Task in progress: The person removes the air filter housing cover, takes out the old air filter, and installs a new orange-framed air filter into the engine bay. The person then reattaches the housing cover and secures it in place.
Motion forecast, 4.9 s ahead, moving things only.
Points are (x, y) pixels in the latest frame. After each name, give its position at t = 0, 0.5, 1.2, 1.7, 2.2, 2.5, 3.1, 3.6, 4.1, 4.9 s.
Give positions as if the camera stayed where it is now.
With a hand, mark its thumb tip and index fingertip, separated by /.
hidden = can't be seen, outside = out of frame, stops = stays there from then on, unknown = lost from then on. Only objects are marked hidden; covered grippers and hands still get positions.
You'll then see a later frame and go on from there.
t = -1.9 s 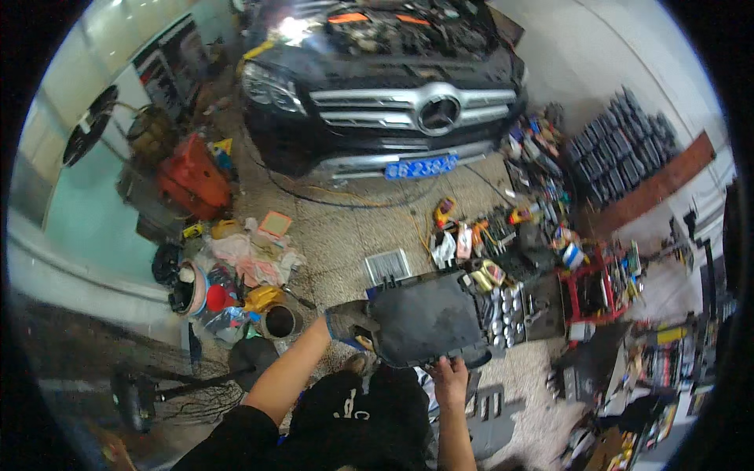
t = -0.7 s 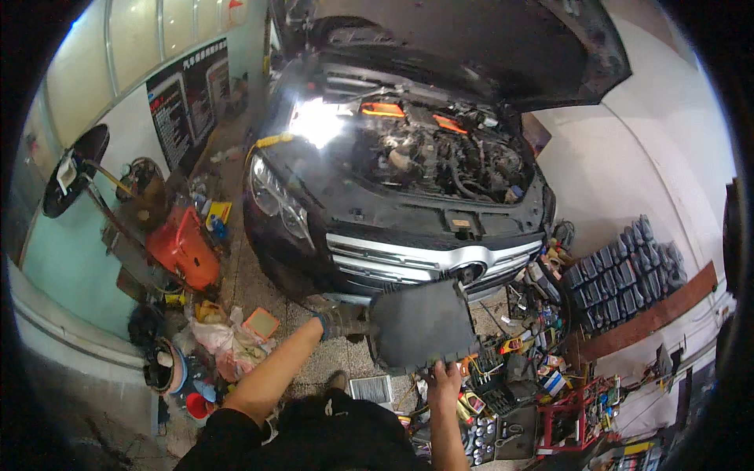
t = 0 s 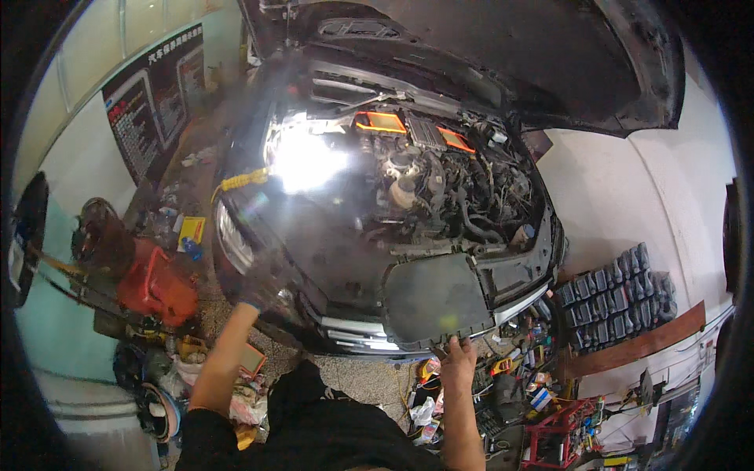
black plastic air filter housing cover: (437, 299) (432, 238) (403, 143) (386, 120) (374, 118) stops
work lamp with yellow handle: (297, 165) (292, 165) (355, 120) (343, 117) (337, 129) (338, 137) (345, 135) (341, 144) (336, 147) (333, 149)
left hand: (285, 274)/(275, 255) (249, 178)/(246, 172) (329, 158)/(324, 147) (324, 152)/(319, 149) (315, 164)/(310, 163) (313, 168)/(306, 168) (315, 167)/(309, 161) (313, 173)/(305, 168) (306, 178)/(300, 168) (305, 176)/(300, 165)
right hand: (454, 338)/(455, 330) (456, 275)/(458, 271) (425, 160)/(422, 161) (400, 138)/(394, 136) (387, 130)/(381, 128) (380, 121)/(383, 123) (379, 107)/(381, 111) (387, 143)/(371, 134) (381, 126)/(368, 132) (416, 125)/(420, 122)

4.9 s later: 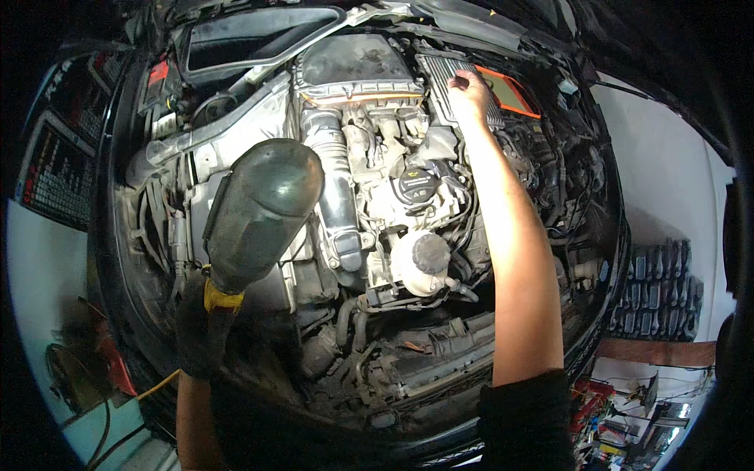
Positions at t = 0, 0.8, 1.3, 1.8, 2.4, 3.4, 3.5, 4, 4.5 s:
black plastic air filter housing cover: (356, 68) (356, 68) (356, 68) (356, 68) (359, 63) (372, 48) stops
work lamp with yellow handle: (259, 218) (223, 206) (199, 204) (281, 190) stops
thin black cable with connector: (457, 82) (406, 80) (405, 73) (414, 78) (409, 76) (414, 67) (407, 71) (414, 67) (417, 83)
left hand: (223, 307)/(208, 277) (183, 273)/(177, 257) (157, 257)/(155, 242) (305, 127)/(310, 86) (336, 97)/(309, 52) (339, 60)/(320, 53) (340, 51)/(324, 44) (338, 50)/(326, 37) (342, 50)/(324, 44)
right hand: (451, 80)/(458, 73) (414, 83)/(412, 73) (417, 78)/(413, 67) (418, 88)/(416, 73) (415, 79)/(409, 71) (418, 72)/(417, 65) (413, 80)/(412, 68) (416, 75)/(421, 68) (425, 105)/(433, 89)

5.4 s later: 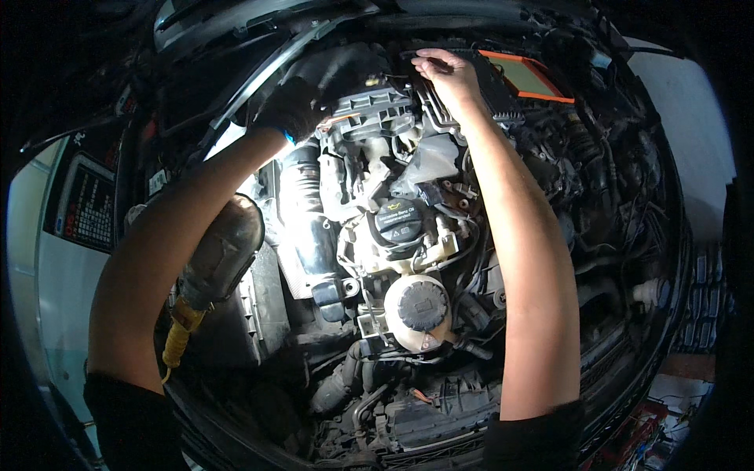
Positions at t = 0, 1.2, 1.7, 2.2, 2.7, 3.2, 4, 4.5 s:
black plastic air filter housing cover: (351, 80) (318, 62) (315, 69) (316, 67) (339, 73) (326, 61) (301, 63) (305, 64)
left hand: (338, 111)/(313, 105) (296, 50)/(295, 38) (302, 57)/(294, 46) (284, 53)/(279, 42) (273, 91)/(285, 79) (274, 54)/(291, 40) (249, 46)/(267, 37) (252, 43)/(270, 34)
right hand: (420, 60)/(416, 54) (415, 58)/(412, 45) (418, 60)/(416, 47) (412, 58)/(414, 46) (396, 61)/(397, 52) (412, 62)/(412, 52) (403, 57)/(404, 42) (402, 54)/(402, 39)

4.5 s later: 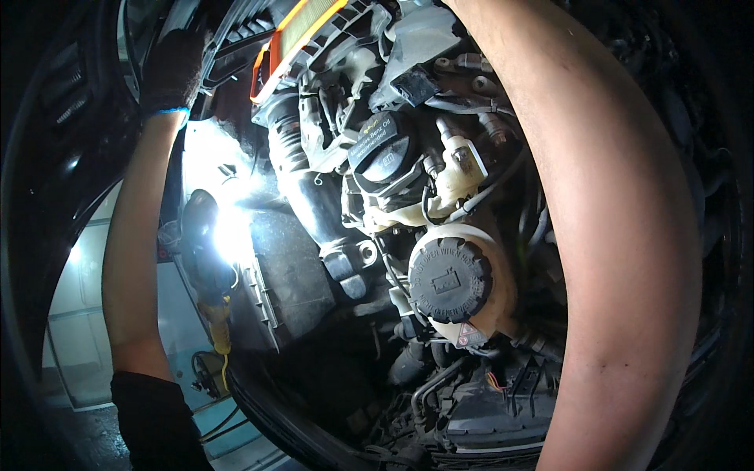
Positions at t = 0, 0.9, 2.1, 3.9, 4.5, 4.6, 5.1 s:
black plastic air filter housing cover: (242, 29) outside (261, 9) (261, 45) (303, 15) (291, 29) (292, 28)
left hand: (189, 47)/(200, 29) (231, 43)/(237, 13) (229, 68)/(224, 39) (242, 79)/(248, 50) (237, 76)/(267, 49) (258, 73)/(280, 42) (280, 88)/(278, 49)
right hand: outside outside outside outside outside outside (354, 0)/outside

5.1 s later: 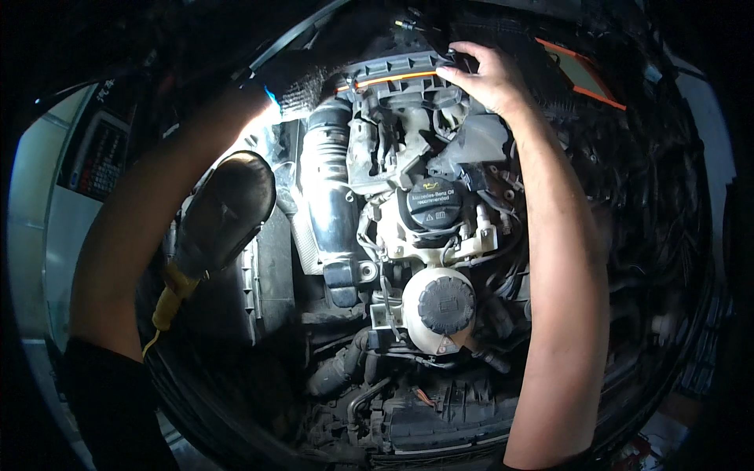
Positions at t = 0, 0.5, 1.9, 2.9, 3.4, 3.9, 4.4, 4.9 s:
black plastic air filter housing cover: (379, 49) (387, 49) (372, 26) (360, 30) (348, 32) (365, 21) (377, 30) (381, 33)
left hand: (329, 89)/(352, 57) (334, 85)/(364, 51) (316, 44)/(344, 9) (315, 43)/(320, 35) (341, 13)/(349, 9) (331, 14)/outside (309, 51)/(347, 8) (342, 51)/(353, 23)
right hand: (443, 68)/(454, 47) (448, 68)/(460, 49) (436, 11)/outside (436, 18)/(414, 2) (432, 29)/(413, 8) (453, 21)/outside (447, 17)/outside (463, 47)/(430, 22)

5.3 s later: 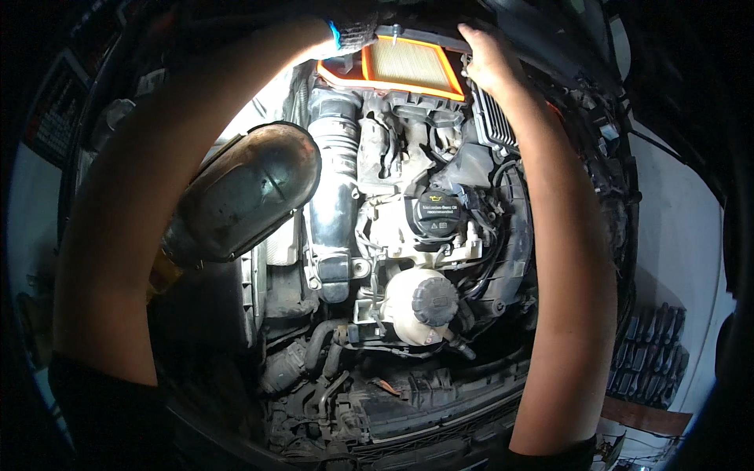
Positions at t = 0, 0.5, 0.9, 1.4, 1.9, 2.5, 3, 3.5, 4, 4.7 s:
black plastic air filter housing cover: (415, 24) (417, 28) (449, 45) hidden hidden hidden hidden (406, 65) (410, 69) (424, 39)
left hand: (359, 31)/(370, 20) (373, 22)/(387, 11) (384, 35)/(396, 14) (373, 37)/(385, 18) (371, 37)/(386, 20) (367, 35)/(382, 19) (361, 33)/(377, 20) (363, 30)/(382, 19) (366, 28)/(386, 20) (369, 24)/(390, 21)
right hand: (473, 57)/(460, 22) (473, 47)/(464, 22) (469, 32)/(474, 27) (473, 44)/(469, 20) (470, 46)/(460, 22) (459, 36)/(454, 24) (443, 28)/(451, 58) (461, 76)/(449, 46) (453, 89)/(445, 54) (474, 91)/(476, 81)

